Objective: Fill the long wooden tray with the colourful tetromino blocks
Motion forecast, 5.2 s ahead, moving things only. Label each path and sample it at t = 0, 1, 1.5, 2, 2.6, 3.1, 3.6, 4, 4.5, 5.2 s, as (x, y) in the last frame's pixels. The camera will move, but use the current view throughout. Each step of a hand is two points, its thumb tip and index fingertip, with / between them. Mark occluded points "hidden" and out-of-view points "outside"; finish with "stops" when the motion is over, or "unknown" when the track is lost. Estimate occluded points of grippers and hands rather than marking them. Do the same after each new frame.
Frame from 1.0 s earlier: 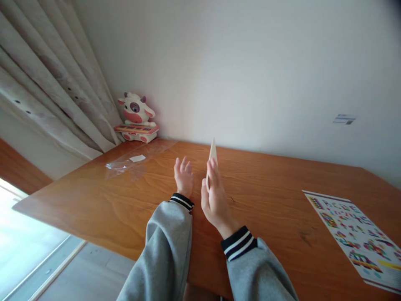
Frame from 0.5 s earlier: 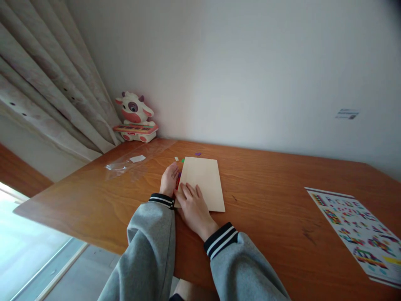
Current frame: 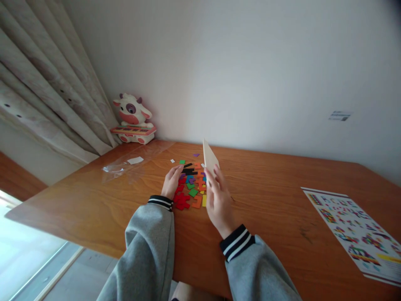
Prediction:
long wooden tray: (211, 163) (239, 196) (241, 197) (247, 205) (244, 205) (243, 206) (246, 210) stops
pile of colourful tetromino blocks: (191, 186) (203, 183) (200, 180) (201, 181) (200, 180) (200, 179) stops
left hand: (181, 166)/(183, 166) (199, 184)/(199, 180) (209, 188)/(207, 179) (201, 184)/(203, 180) (209, 188)/(208, 180) (213, 186)/(212, 180) (208, 183)/(208, 178) (208, 185)/(210, 179) (209, 183)/(209, 180) (201, 199)/(201, 192)
right hand: (210, 186)/(205, 169) (263, 209)/(260, 204) (266, 208)/(260, 207) (274, 220)/(265, 211) (263, 198)/(256, 193) (258, 200)/(250, 193) (263, 200)/(253, 194) (265, 202)/(255, 196) stops

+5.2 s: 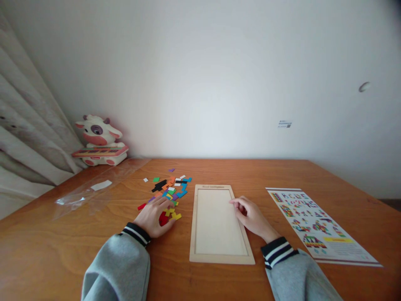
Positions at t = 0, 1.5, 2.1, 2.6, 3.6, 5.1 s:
left hand: (173, 218)/(174, 210) (158, 231)/(157, 212) (166, 200)/(162, 191) (164, 195)/(161, 190) stops

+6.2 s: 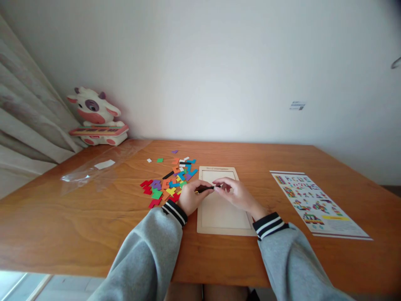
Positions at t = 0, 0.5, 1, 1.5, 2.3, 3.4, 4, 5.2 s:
black bar block: (207, 188) (215, 186) (208, 205) (206, 212) (206, 215) stops
black bar block: (202, 189) (200, 181) (201, 181) (201, 180) (207, 184) (216, 218) (217, 226) (217, 226)
black bar block: (201, 190) (198, 181) (200, 181) (200, 181) (204, 183) (209, 188) (209, 189) (224, 178)
left hand: (213, 190)/(211, 187) (206, 182)/(204, 180) (206, 180)/(204, 179) (206, 180)/(204, 178) (213, 186)/(209, 183) (217, 191)/(213, 189) (216, 192)/(214, 190) (218, 218)/(216, 179)
right hand: (216, 189)/(213, 184) (220, 186)/(219, 186) (206, 216)/(209, 212) (206, 213)/(205, 197) (215, 189)/(215, 186) (219, 219)/(217, 218) (215, 211)/(219, 213) (230, 183)/(224, 178)

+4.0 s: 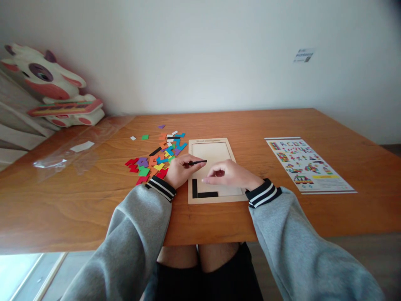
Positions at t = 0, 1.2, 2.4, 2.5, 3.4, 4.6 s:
black bar block: (198, 162) (214, 149) (205, 185) (204, 186) (205, 191) (205, 192)
left hand: (205, 164)/(203, 162) (208, 189)/(205, 151) (197, 162)/(196, 168) (198, 163)/(197, 168) (199, 166)/(196, 173) (160, 157)/(155, 151)
right hand: (204, 183)/(209, 185) (219, 153)/(213, 149) (207, 185)/(209, 185) (206, 186)/(210, 186) (203, 194)/(209, 191) (205, 171)/(205, 174)

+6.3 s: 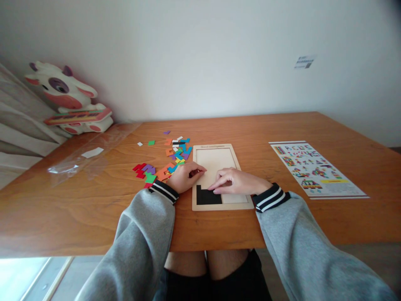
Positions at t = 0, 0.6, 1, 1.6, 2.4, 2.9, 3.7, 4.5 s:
black bar block: (179, 142) (179, 142) (179, 142) (174, 150) (171, 153) (175, 155) (207, 178) (208, 186)
left hand: (204, 173)/(205, 173) (184, 154)/(184, 147) (187, 154)/(184, 146) (182, 155)/(178, 154) (170, 158)/(169, 155) (174, 161)/(173, 159) (205, 177)/(201, 179) (203, 179)/(202, 178)
right hand: (214, 193)/(209, 190) (212, 177)/(210, 179) (211, 177)/(210, 181) (211, 176)/(212, 180) (212, 175)/(212, 178) (212, 185)/(215, 188) (211, 179)/(212, 179) (212, 187)/(209, 186)

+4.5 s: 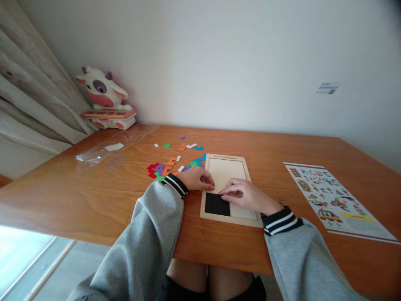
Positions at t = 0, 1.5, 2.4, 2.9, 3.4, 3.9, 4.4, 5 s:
green square block: hidden hidden hidden (193, 165) (197, 162) (226, 181) (238, 202) (237, 210)
left hand: (214, 189)/(212, 188) (214, 191)/(212, 187) (200, 165)/(198, 163) (195, 167)/(194, 164) (200, 166)/(199, 163) (228, 186)/(225, 180) (224, 185)/(225, 185) (221, 181)/(223, 181)
right hand: (222, 198)/(219, 196) (229, 194)/(226, 195) (236, 171)/(234, 172) (236, 170)/(233, 171) (236, 170)/(233, 172) (229, 183)/(226, 183) (236, 204)/(240, 201) (235, 190)/(235, 197)

